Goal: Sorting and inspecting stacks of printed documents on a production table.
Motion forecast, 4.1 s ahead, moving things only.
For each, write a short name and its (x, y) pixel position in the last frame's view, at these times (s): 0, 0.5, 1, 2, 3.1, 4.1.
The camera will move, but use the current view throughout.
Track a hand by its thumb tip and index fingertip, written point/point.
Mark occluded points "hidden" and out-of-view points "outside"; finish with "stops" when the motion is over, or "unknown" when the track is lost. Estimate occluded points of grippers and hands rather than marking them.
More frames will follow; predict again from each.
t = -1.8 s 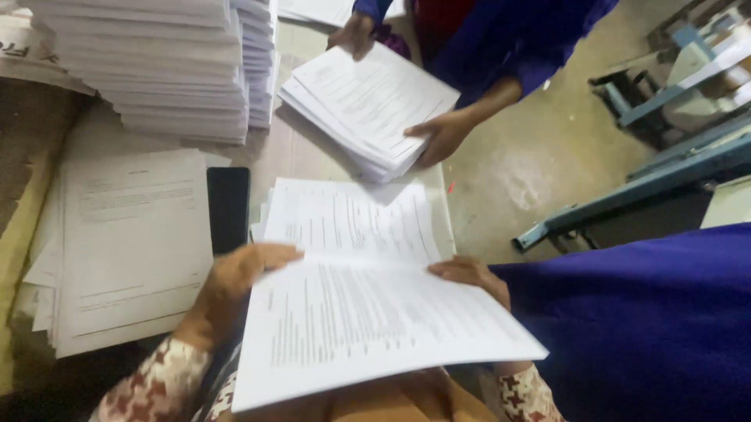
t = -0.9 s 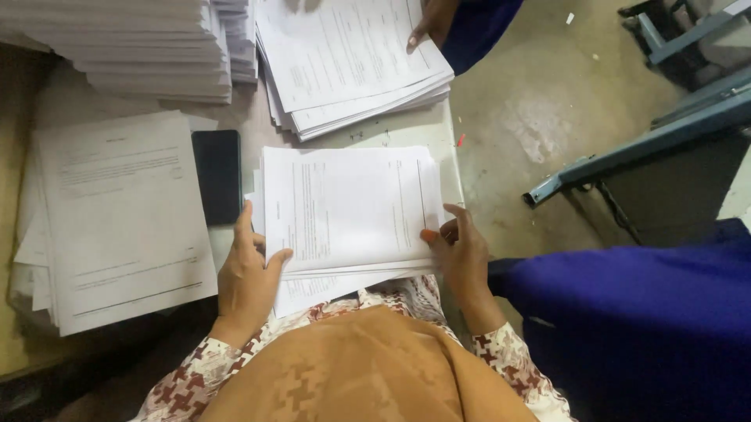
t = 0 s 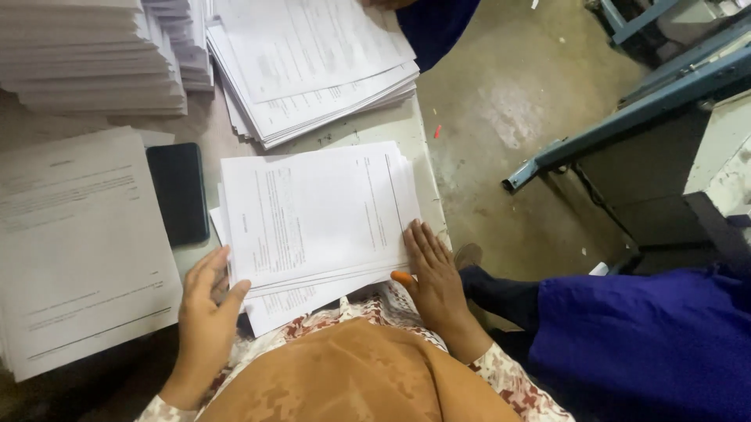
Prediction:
stack of folded printed documents: (323, 234) (348, 219) (366, 220) (343, 198) (336, 198) (330, 212)
left hand: (245, 284)/(229, 249) (289, 261)/(270, 237) (292, 248)/(274, 216) (268, 216)/(248, 197) (261, 212)/(246, 200) (309, 307)/(284, 242)
right hand: (394, 275)/(406, 231) (436, 255)/(447, 240) (459, 233)/(455, 235) (420, 220)/(426, 206) (400, 203)/(430, 173) (371, 287)/(365, 251)

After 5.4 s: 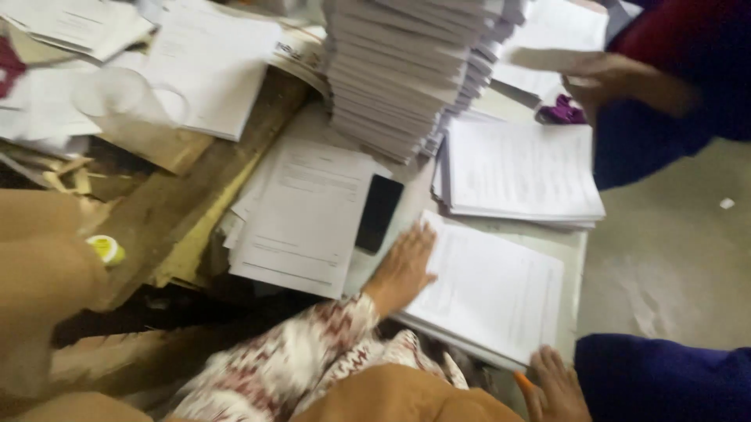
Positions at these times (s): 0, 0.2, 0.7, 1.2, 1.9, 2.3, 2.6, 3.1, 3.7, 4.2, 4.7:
stack of folded printed documents: (487, 291) (487, 291) (487, 291) (487, 291) (483, 293) (483, 300) (477, 322) (498, 281) (502, 280) (484, 276) (477, 278)
thin stack of printed documents: (305, 217) (305, 217) (312, 197) (427, 251) (486, 281) hidden hidden hidden hidden hidden hidden
left hand: (435, 271)/(431, 228) (362, 269)/(379, 239) (257, 249)/(278, 237) (458, 338)/(466, 298) (427, 267)/(406, 258) (430, 288)/(413, 264) (424, 295)/(418, 278) (441, 263)/(432, 234) (447, 261)/(438, 244) (429, 273)/(438, 241) (423, 276)/(434, 255)
right hand: (522, 378)/(533, 353) (528, 380)/(536, 354) (537, 373)/(545, 352) (499, 318)/(461, 279) (538, 320)/(578, 312) (563, 352)/(571, 357) (537, 366)/(535, 357) (539, 319)/(556, 314) (531, 313)/(559, 306) (483, 309)/(523, 295) (502, 373)/(521, 338)

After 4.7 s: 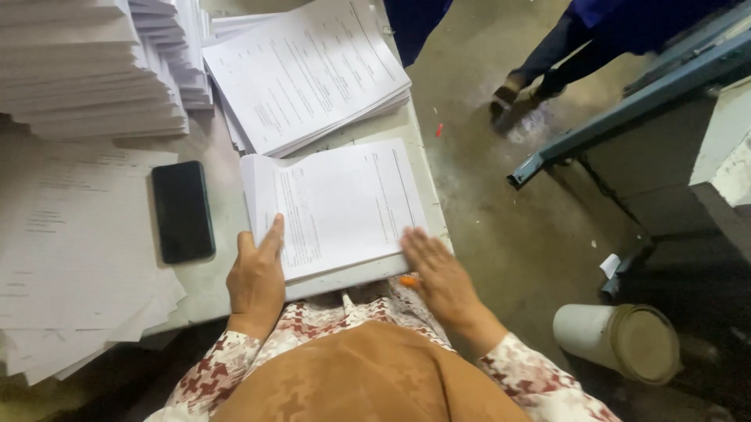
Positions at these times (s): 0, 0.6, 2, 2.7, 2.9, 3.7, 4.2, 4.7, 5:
stack of folded printed documents: (337, 211) (304, 235) (120, 267) stops
folded printed sheet: (307, 73) (307, 73) (373, 91) (365, 219) (368, 229) (375, 227) (369, 233) (373, 225) (443, 259)
left hand: (279, 246)/(278, 218) (202, 264)/(183, 230) (55, 290)/(6, 266) (298, 228)/(277, 192) (301, 243)/(281, 208) (311, 247)/(293, 216) (362, 291)/(363, 278) (372, 258)/(376, 259) (466, 203)/(462, 218)
right hand: (399, 283)/(399, 243) (386, 207)/(396, 148) (403, 140)/(405, 125) (429, 192)/(436, 175) (443, 232)/(461, 214) (470, 232)/(472, 212) (451, 244)/(468, 223) (469, 252)/(480, 221) (494, 163)/(478, 121)

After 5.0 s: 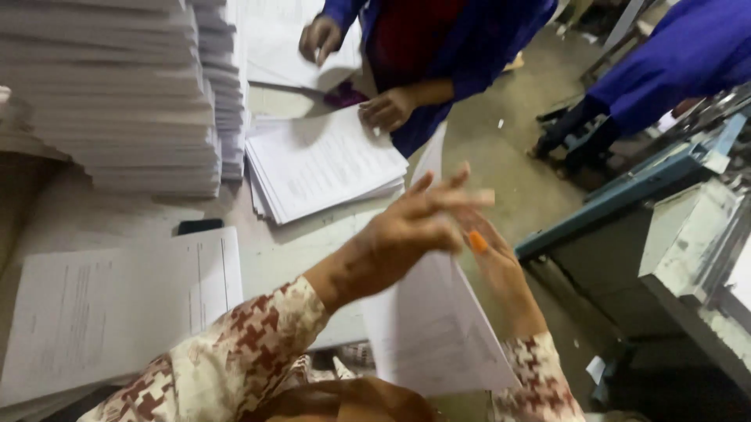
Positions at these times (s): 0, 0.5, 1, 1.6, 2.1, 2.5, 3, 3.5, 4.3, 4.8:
folded printed sheet: (432, 299) (367, 279) (374, 294) (367, 287) (351, 272) stops
folded printed sheet: hidden hidden hidden hidden hidden (334, 156) (334, 156) (328, 157) (387, 247) (386, 253)
left hand: (449, 241)/(447, 254) (260, 227)/(246, 192) (296, 365)/(329, 309) (303, 307)/(313, 303) (303, 317)/(280, 291) (311, 334)/(331, 315) (268, 342)/(317, 326) (313, 384)/(321, 327) (318, 293)/(300, 258) (314, 298)/(306, 262)
right hand: (470, 233)/(458, 203) (438, 257)/(447, 242) (445, 268)/(438, 270) (434, 297)/(425, 281) (422, 295)/(431, 277) (394, 306)/(398, 292) (415, 331)/(416, 306) (398, 161)/(414, 172) (459, 280)/(466, 271) (459, 292)/(466, 279)

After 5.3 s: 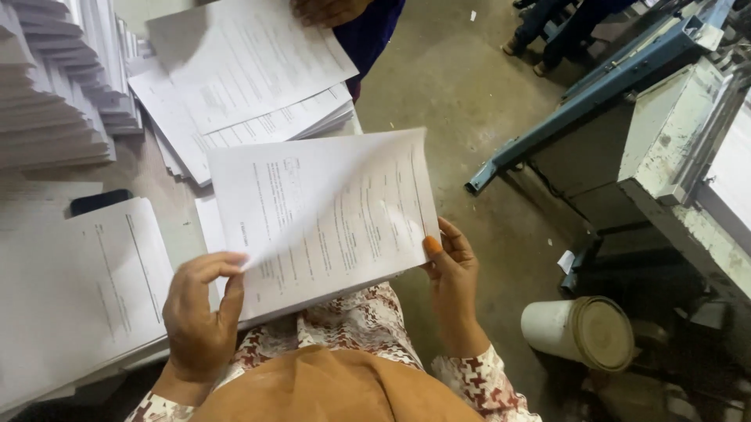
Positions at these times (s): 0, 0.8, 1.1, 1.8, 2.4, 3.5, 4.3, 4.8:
folded printed sheet: (323, 217) (302, 244) (300, 244) (295, 229) (289, 237) (304, 300) stops
folded printed sheet: hidden hidden hidden hidden (236, 100) (250, 98) (327, 189) (309, 213)
left hand: (238, 273)/(231, 270) (201, 216)/(193, 211) (200, 254)/(212, 209) (241, 292)/(236, 290) (271, 306)/(288, 287) (255, 349)/(260, 304) (239, 251)/(214, 214) (222, 275)/(219, 274)
right hand: (430, 241)/(437, 220) (411, 213)/(400, 198) (389, 224)/(370, 223) (385, 237)/(384, 233) (341, 279)/(335, 265) (348, 98)/(349, 90) (425, 223)/(431, 216) (430, 237)/(435, 220)

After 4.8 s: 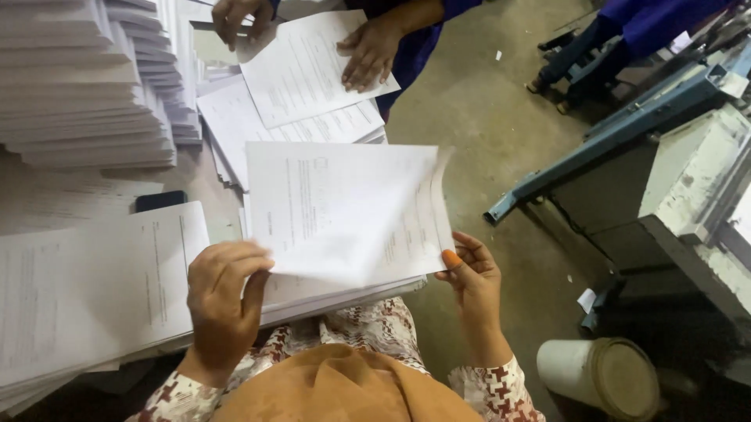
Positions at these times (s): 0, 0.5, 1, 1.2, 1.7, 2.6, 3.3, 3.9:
folded printed sheet: (350, 217) (331, 211) (313, 224) (323, 236) (335, 241) (321, 250) (330, 250) (330, 250)
folded printed sheet: hidden hidden hidden hidden hidden (294, 117) (296, 114) (346, 125)
left hand: (268, 266)/(266, 265) (230, 193)/(216, 191) (233, 214)/(226, 211) (218, 238)/(232, 200) (265, 327)/(279, 297) (307, 334)/(322, 293) (307, 293)/(260, 240) (291, 255)/(266, 217)
right hand: (452, 253)/(457, 237) (434, 231)/(448, 214) (407, 207)/(377, 207) (399, 219)/(385, 215) (418, 245)/(413, 244) (345, 306)/(337, 287) (379, 135)/(393, 135) (425, 137)/(432, 136)

